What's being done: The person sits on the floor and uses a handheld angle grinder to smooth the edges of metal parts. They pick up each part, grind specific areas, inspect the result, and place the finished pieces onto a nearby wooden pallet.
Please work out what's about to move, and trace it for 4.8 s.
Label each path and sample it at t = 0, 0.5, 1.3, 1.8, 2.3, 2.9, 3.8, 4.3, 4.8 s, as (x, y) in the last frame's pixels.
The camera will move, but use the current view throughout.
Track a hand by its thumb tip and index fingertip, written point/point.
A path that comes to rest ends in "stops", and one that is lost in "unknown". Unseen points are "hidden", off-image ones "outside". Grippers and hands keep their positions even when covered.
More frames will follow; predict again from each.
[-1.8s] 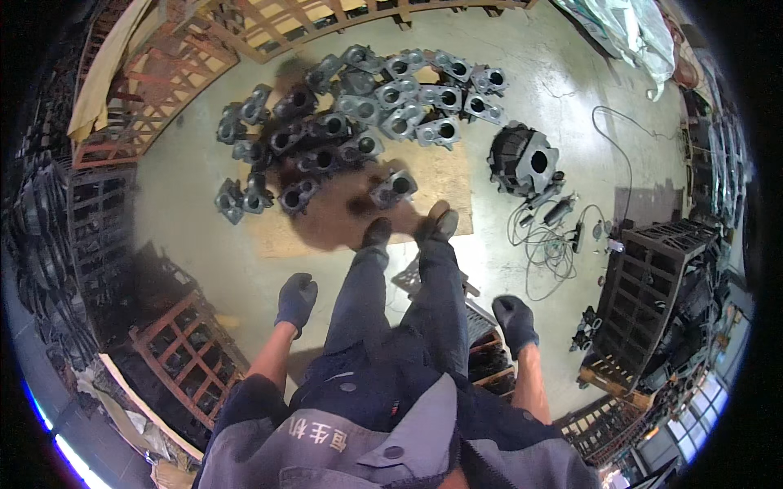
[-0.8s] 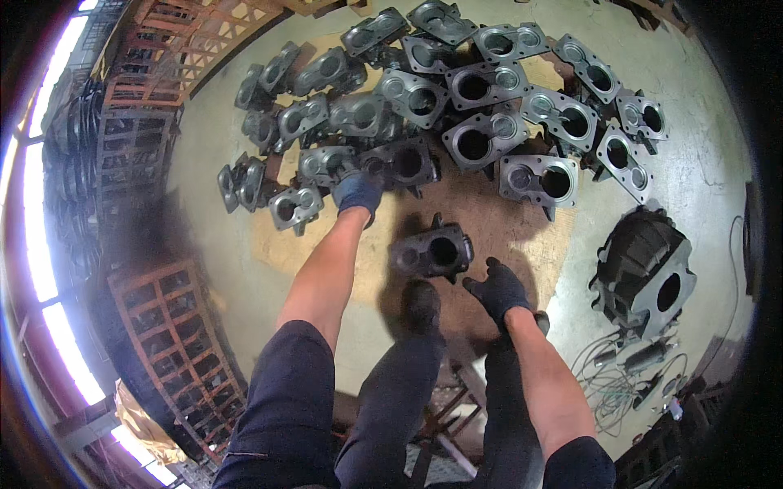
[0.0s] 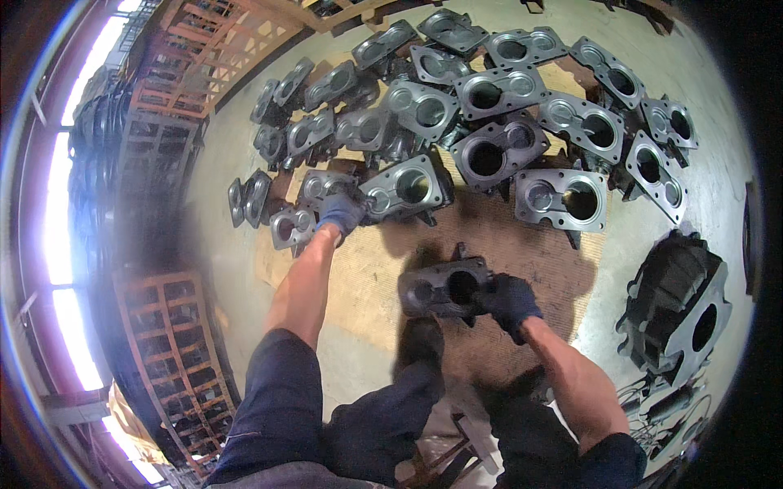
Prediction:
dark metal flanged casting: (292, 227) (292, 227) (292, 227) (287, 237) (359, 223) (408, 200) hidden hidden (710, 350)
dark metal flanged casting: (445, 289) (555, 316) (572, 309) (581, 323) (577, 315) (573, 310) hidden hidden (592, 319)
dark metal flanged casting: (405, 189) (442, 236) (449, 240) (459, 250) stops
dark metal flanged casting: (327, 189) (379, 276) (400, 293) (411, 297) stops
left hand: (371, 201)/(358, 195) (444, 276)/(427, 273) (480, 275)/(478, 265) (300, 224)/(282, 225) (382, 216)/(372, 206) (393, 202)/(394, 189) unknown
right hand: (474, 296)/(488, 295) (590, 324)/(595, 320) (606, 304)/(609, 305) (613, 324)/(616, 320) (603, 313)/(615, 304) (596, 311)/(601, 317) outside/(519, 488) (502, 475)/(498, 472) (515, 453)/(506, 452)

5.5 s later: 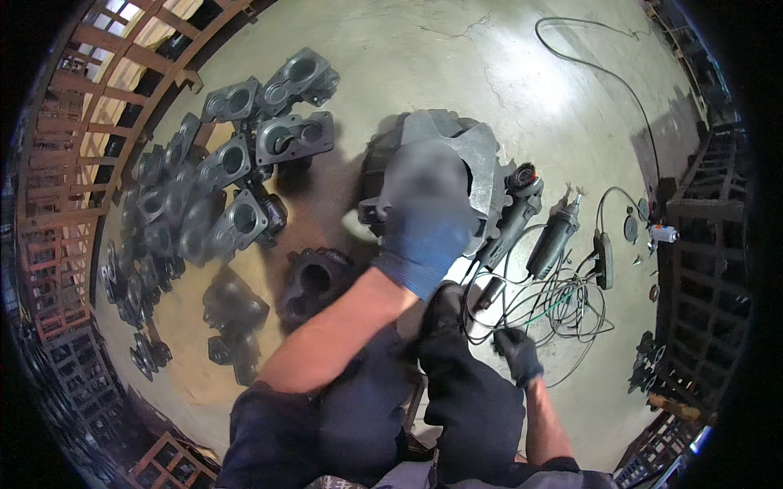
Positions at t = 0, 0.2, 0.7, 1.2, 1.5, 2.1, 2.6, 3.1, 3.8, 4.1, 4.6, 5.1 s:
dark metal flanged casting: (425, 189) (424, 205) (456, 242) (449, 190) (453, 187) (446, 180) stops
angle grinder with red wire brush: (513, 218) (513, 218) (513, 218) (513, 218) (513, 218) (540, 234) (567, 242) (579, 247) (571, 244) (566, 235) (548, 224) (545, 227)
left hand: (463, 212)/(461, 197) (427, 231)/(431, 194) (466, 204)/(453, 198) (438, 151)/(435, 152) (446, 132)/(433, 140) (526, 318)/(509, 282) (563, 324)/(560, 295) (576, 319)/(582, 297) (580, 329)/(592, 301) (588, 316)/(588, 307) (587, 298)/(592, 269) (585, 306)/(589, 266)
right hand: (497, 335)/(496, 339) (452, 304)/(451, 283) (486, 273)/(464, 285) (493, 239)/(474, 239) (519, 228)/(527, 233) (534, 247)/(528, 243) (603, 254)/(567, 243) (588, 256)/(581, 243) (569, 267)/(563, 245) (557, 271)/(567, 233) (543, 261)/(554, 217) (547, 264)/(556, 220)

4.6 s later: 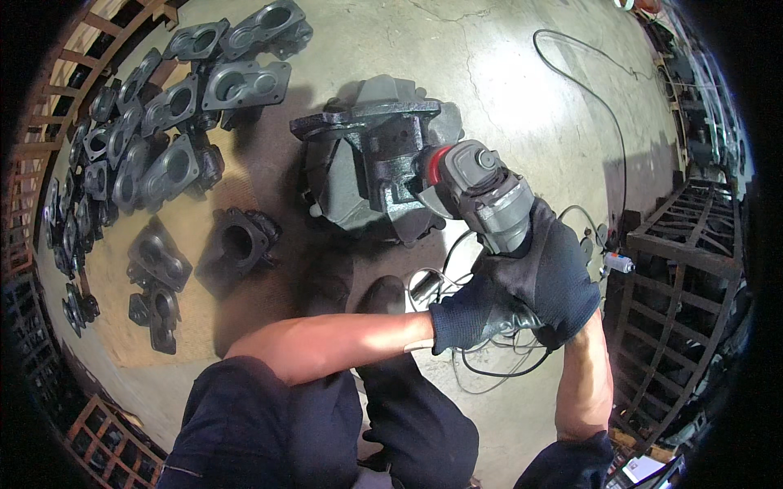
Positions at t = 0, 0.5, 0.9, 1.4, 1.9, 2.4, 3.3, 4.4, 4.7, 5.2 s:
angle grinder with red wire brush: (499, 222) (497, 225) (493, 224) (506, 227) (506, 219) (501, 217) (504, 214) (520, 246) (511, 233) (514, 221)
left hand: (534, 310)/(543, 279) (529, 318)/(540, 276) (533, 310)/(537, 273) (535, 283)/(546, 271) (541, 308)/(548, 270) (537, 311)/(545, 278) (532, 316)/(539, 281) (508, 337)/(511, 323) (518, 323)/(527, 301) (524, 304)/(531, 282)
right hand: (490, 260)/(509, 213) (494, 264)/(511, 217) (489, 258)/(509, 221) (498, 264)/(521, 229) (502, 259)/(520, 219) (492, 254)/(513, 222) (497, 252)/(515, 215) (497, 278)/(515, 242) (494, 268)/(512, 230) (498, 256)/(515, 221)

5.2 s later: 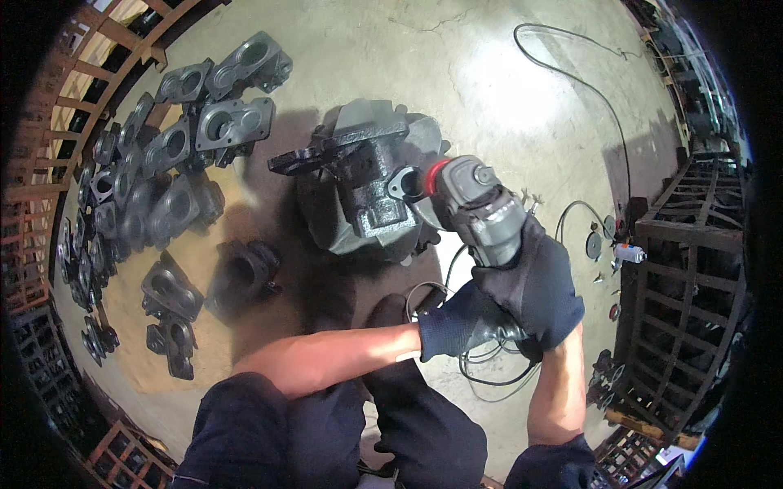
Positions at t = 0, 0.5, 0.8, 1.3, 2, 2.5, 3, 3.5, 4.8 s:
angle grinder with red wire brush: (493, 233) (514, 259) (498, 262) (470, 207) (482, 206) (491, 199) stops
black straight die grinder: hidden hidden (538, 241) (510, 242) (525, 292) (499, 303) (429, 280) (436, 263) (419, 260)
left hand: (521, 314)/(528, 291) (496, 330)/(492, 315) (470, 321)/(472, 307) (467, 241)/(448, 228) (485, 248)/(472, 222) (489, 387)/(443, 344) (443, 340)/(422, 338) (449, 285)/(453, 317) (436, 275)/(438, 306)
right hand: (485, 270)/(503, 231) (493, 270)/(504, 251) (501, 256)/(484, 244) (499, 246)/(521, 250) (522, 298)/(512, 294) (496, 341)/(463, 327) (453, 247)/(405, 265) (440, 228)/(394, 246) (424, 226)/(390, 245)

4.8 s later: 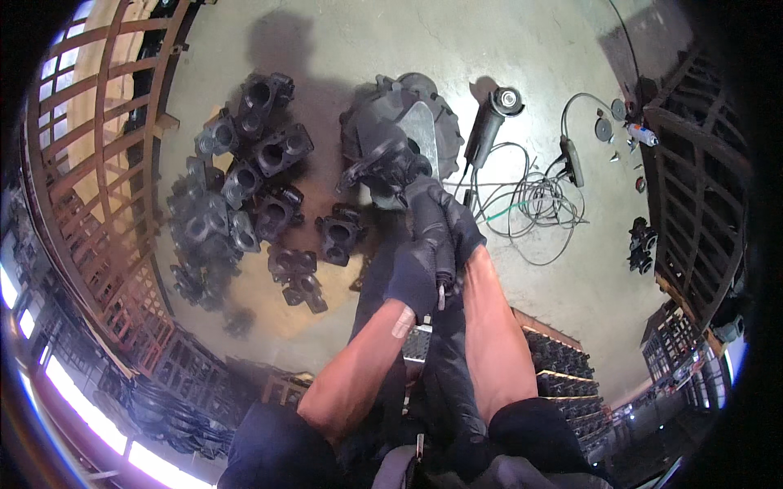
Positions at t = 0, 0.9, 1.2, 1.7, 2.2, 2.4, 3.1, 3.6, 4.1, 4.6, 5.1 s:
black straight die grinder: (431, 222) (429, 226) (431, 228) (429, 230) (426, 229) (426, 229) (518, 219) (542, 147) (523, 144) (521, 152) (521, 152)
left hand: (437, 234)/(445, 243) (439, 241)/(443, 246) (436, 244)/(444, 250) (435, 247)/(443, 253) (426, 244)/(437, 247) (425, 246)/(433, 245) (515, 271)/(497, 239) (387, 148)/(384, 134) (375, 151)/(395, 133) (384, 145)/(381, 139) (367, 141)/(364, 146)
right hand: (435, 186)/(420, 198) (440, 186)/(414, 198) (443, 188)/(415, 200) (442, 189)/(413, 203) (438, 190)/(411, 199) (439, 191)/(412, 200) (511, 215)/(504, 213) (536, 136)/(540, 141) (529, 147)/(539, 146) (481, 205)/(485, 203) (481, 206)/(483, 208)

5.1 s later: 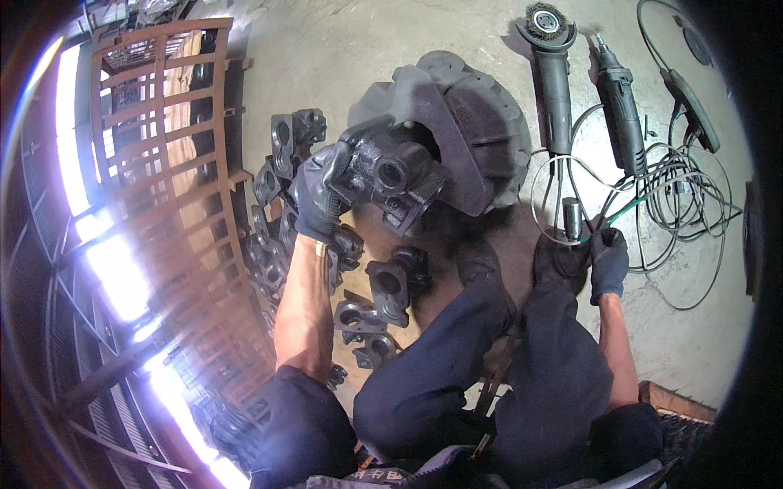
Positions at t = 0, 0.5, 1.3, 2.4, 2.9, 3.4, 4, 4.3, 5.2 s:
dark metal flanged casting: (389, 175) (402, 167) (428, 147) (433, 143) (430, 145) (427, 152) (432, 149) (424, 155) (425, 150)
short steel cylinder plug: (573, 218) (573, 218) (577, 211) (407, 141) (382, 166) (376, 176) (363, 164) (369, 165) hidden
left hand: (347, 147)/(358, 157) (367, 146)/(369, 135) (373, 116)/(381, 109) (376, 127)/(387, 105) (371, 128)/(387, 101) (374, 131)/(381, 116) (378, 130)/(384, 109) (368, 117)/(374, 122) (381, 123)/(386, 118)
right hand: (598, 232)/(603, 235) (597, 225)/(602, 224) (570, 211)/(589, 207) (424, 145)/(427, 95) (397, 167)/(386, 128) (368, 158)/(379, 131) (340, 133)/(365, 145) (333, 129)/(370, 149) (518, 80)/(520, 78)

